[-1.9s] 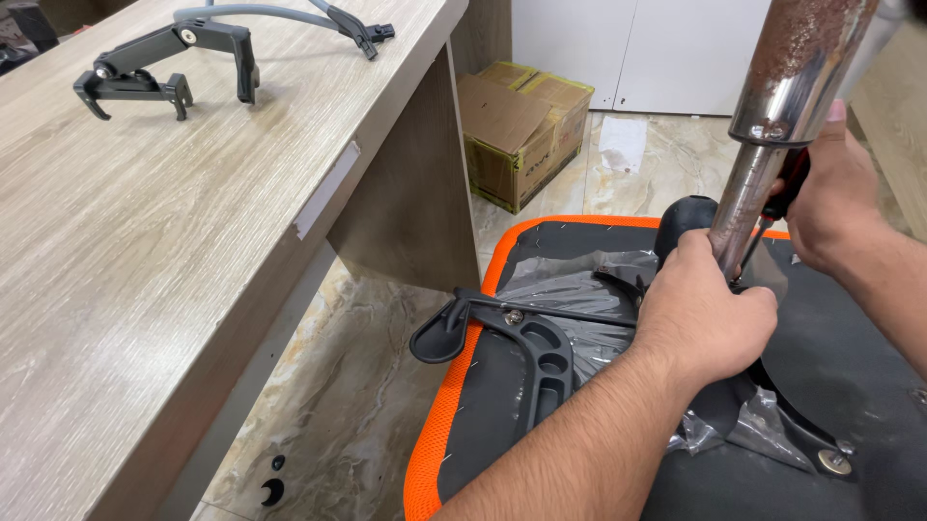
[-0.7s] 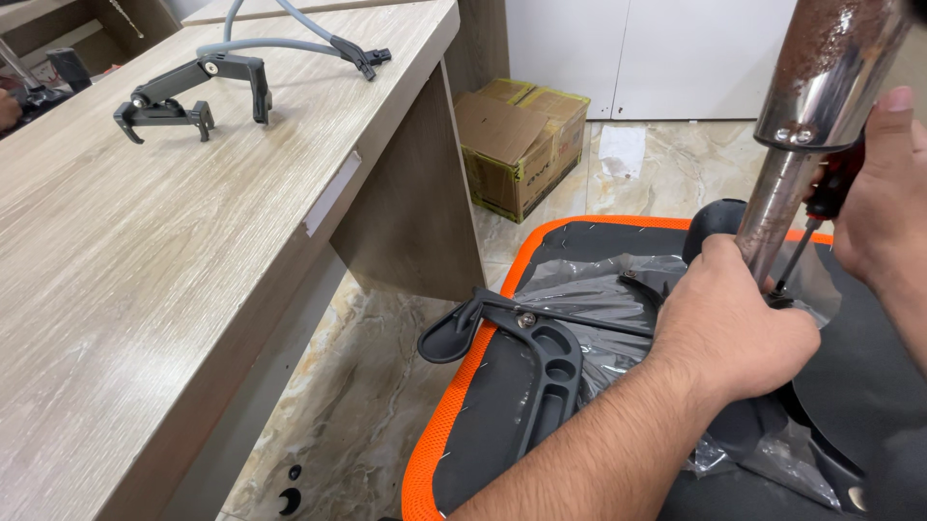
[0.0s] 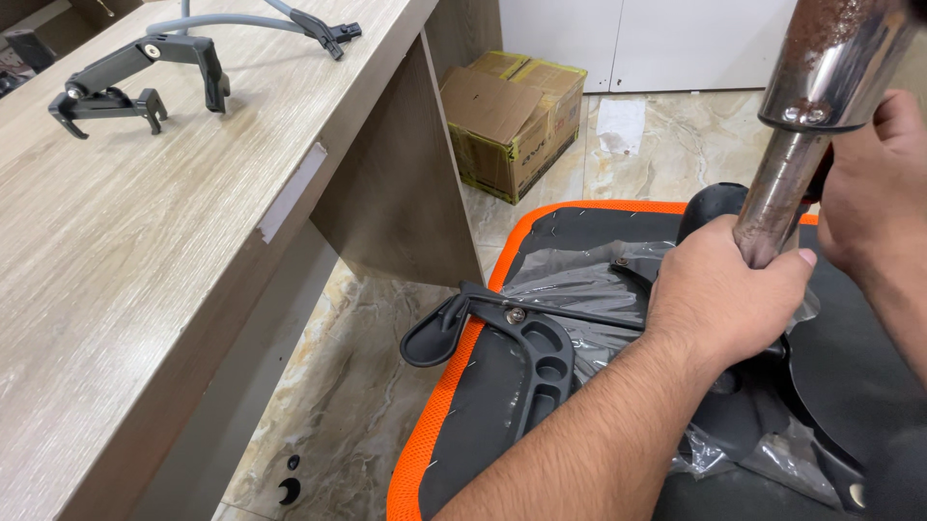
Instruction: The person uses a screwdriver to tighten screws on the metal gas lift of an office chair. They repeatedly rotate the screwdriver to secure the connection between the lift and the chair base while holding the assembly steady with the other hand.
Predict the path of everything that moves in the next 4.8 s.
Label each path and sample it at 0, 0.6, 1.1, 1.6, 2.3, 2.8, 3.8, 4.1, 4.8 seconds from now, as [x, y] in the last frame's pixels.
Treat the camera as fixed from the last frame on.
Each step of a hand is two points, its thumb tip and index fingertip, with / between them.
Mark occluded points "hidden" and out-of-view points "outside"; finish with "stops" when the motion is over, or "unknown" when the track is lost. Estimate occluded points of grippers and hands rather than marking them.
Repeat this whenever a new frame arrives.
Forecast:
red and black screwdriver: [818, 181] [822, 177] [828, 175] [821, 181] [819, 182] [828, 185] [820, 197] [826, 187] [837, 192]
left hand: [810, 260]/[771, 265] [802, 260]/[762, 267] [802, 258]/[763, 270] [803, 262]/[760, 272] [802, 265]/[765, 274] [801, 268]/[764, 276] [798, 287]/[748, 271] [793, 274]/[752, 273] [804, 267]/[762, 270]
right hand: [836, 91]/[834, 102] [911, 86]/[832, 126] outside/[831, 128] [926, 81]/[816, 120] [924, 80]/[816, 129] outside/[845, 128] [892, 107]/[844, 141] [925, 95]/[830, 141] [912, 105]/[866, 132]

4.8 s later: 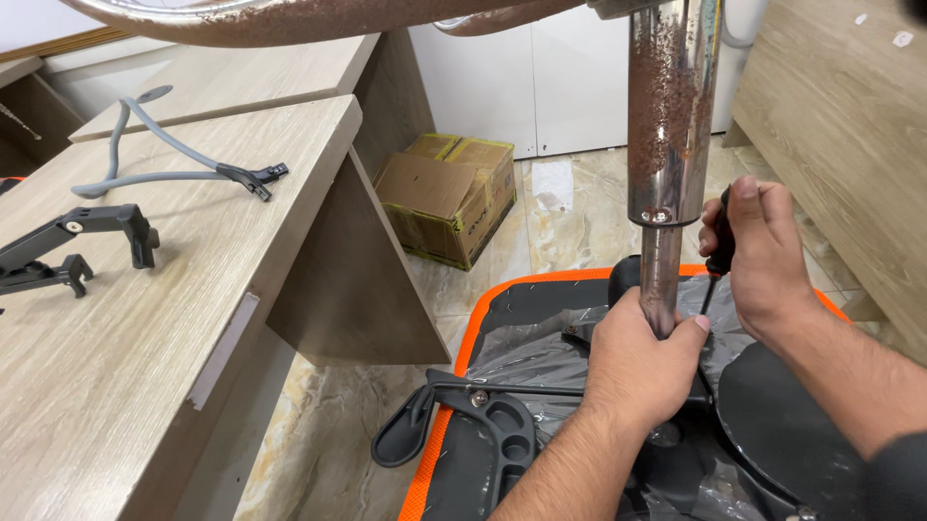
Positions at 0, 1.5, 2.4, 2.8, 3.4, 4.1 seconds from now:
red and black screwdriver: [720, 252] [702, 245] [714, 240] [714, 239] [721, 241] [722, 220]
left hand: [704, 326]/[673, 330] [696, 330]/[667, 323] [697, 327]/[668, 325] [695, 328]/[667, 326] [681, 312]/[630, 269] [766, 234]/[701, 210]
right hand: [753, 182]/[731, 200] [732, 160]/[678, 191] [774, 154]/[702, 198] [773, 156]/[702, 192] [783, 163]/[719, 215] [747, 180]/[704, 201]

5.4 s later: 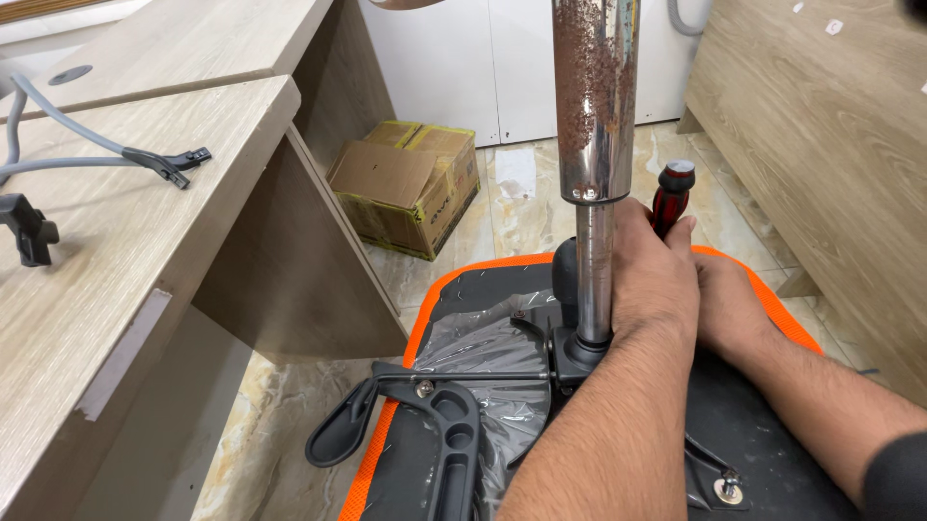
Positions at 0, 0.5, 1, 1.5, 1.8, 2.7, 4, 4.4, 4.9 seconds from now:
red and black screwdriver: [665, 217] [666, 224] [670, 225] [688, 225] [691, 233] [678, 222] [681, 232] [682, 229] [676, 235]
left hand: [689, 224]/[654, 229] [685, 240]/[650, 228] [683, 238]/[658, 236] [692, 249]/[673, 232] [700, 251]/[665, 235] [684, 239]/[665, 215] [699, 246]/[664, 237] [688, 251]/[657, 237] [696, 248]/[648, 241]
right hand: [663, 292]/[665, 283] [661, 282]/[663, 269] [664, 277]/[662, 267] [674, 267]/[668, 270] [681, 261]/[674, 267] [667, 283]/[663, 288] [662, 296]/[672, 294] [661, 297]/[669, 294] [664, 289]/[669, 291]

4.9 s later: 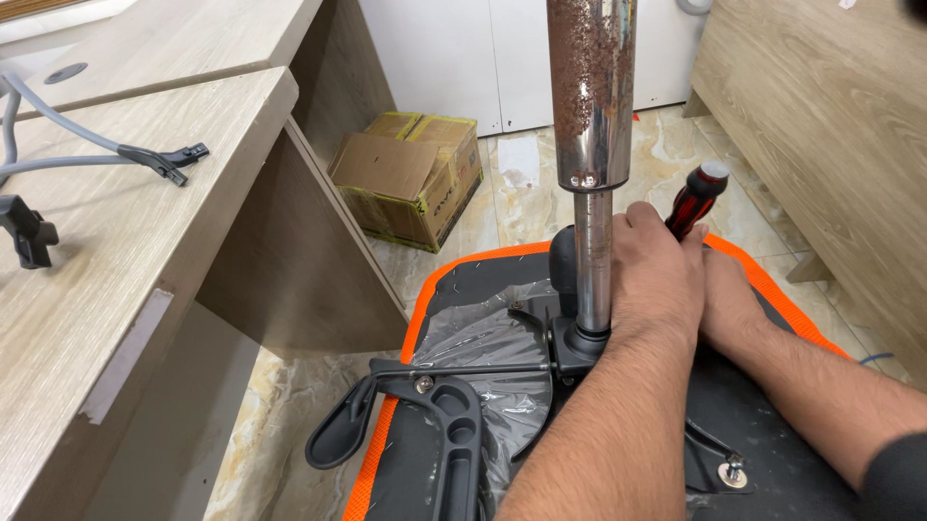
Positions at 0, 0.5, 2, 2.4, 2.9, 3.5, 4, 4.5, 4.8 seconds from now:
left hand: [701, 235]/[651, 228] [692, 239]/[661, 219] [694, 242]/[659, 228] [693, 237]/[670, 224] [693, 247]/[677, 222] [696, 246]/[679, 225] [697, 242]/[660, 226] [713, 243]/[658, 193] [712, 304]/[692, 227]
right hand: [669, 277]/[675, 278] [668, 282]/[675, 278] [665, 284]/[667, 280] [666, 285]/[668, 275] [669, 289]/[676, 276] [664, 297]/[670, 276] [664, 287]/[669, 279] [670, 284]/[675, 269] [663, 283]/[656, 272]

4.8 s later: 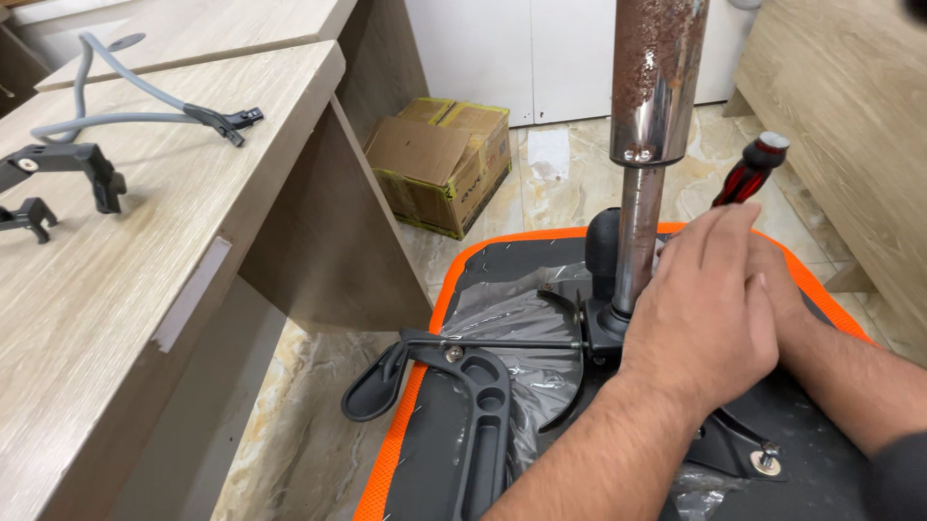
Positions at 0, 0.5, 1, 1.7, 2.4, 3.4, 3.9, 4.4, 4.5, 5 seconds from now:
red and black screwdriver: [729, 197] [778, 195] [791, 193] [795, 178] [783, 129] [787, 145] [778, 156] [792, 153] [790, 151] [784, 157]
left hand: [759, 286]/[744, 208] [666, 271]/[611, 238] [669, 277]/[629, 279] [680, 292]/[631, 293] [690, 302]/[646, 285] [712, 317]/[660, 280] [717, 319]/[662, 278] [716, 334]/[658, 281] [720, 340]/[660, 279] [739, 354]/[654, 279]
right hand: [697, 274]/[690, 262] [707, 224]/[700, 222] [713, 224]/[700, 221] [713, 218]/[695, 213] [713, 198]/[710, 184] [795, 128]/outside [790, 101]/[813, 30] [822, 99]/[850, 33] [821, 101]/[836, 46] [865, 40]/[821, 66]

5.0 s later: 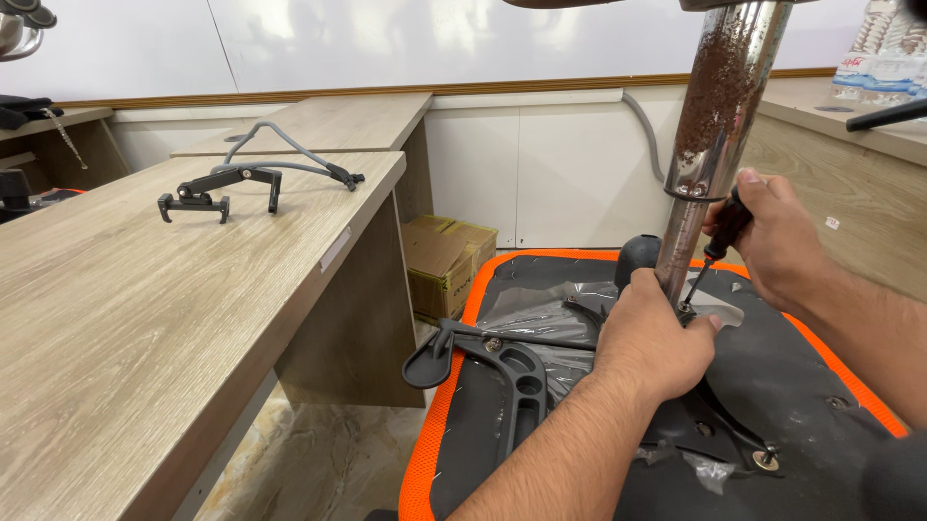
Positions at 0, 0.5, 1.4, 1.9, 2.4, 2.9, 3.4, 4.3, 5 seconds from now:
right hand: [752, 174]/[734, 187] [783, 165]/[751, 184] [790, 163]/[764, 184] [802, 166]/[759, 190] [787, 165]/[764, 188] [793, 162]/[761, 184] [796, 159]/[764, 183] [789, 156]/[750, 181] [795, 154]/[755, 175]

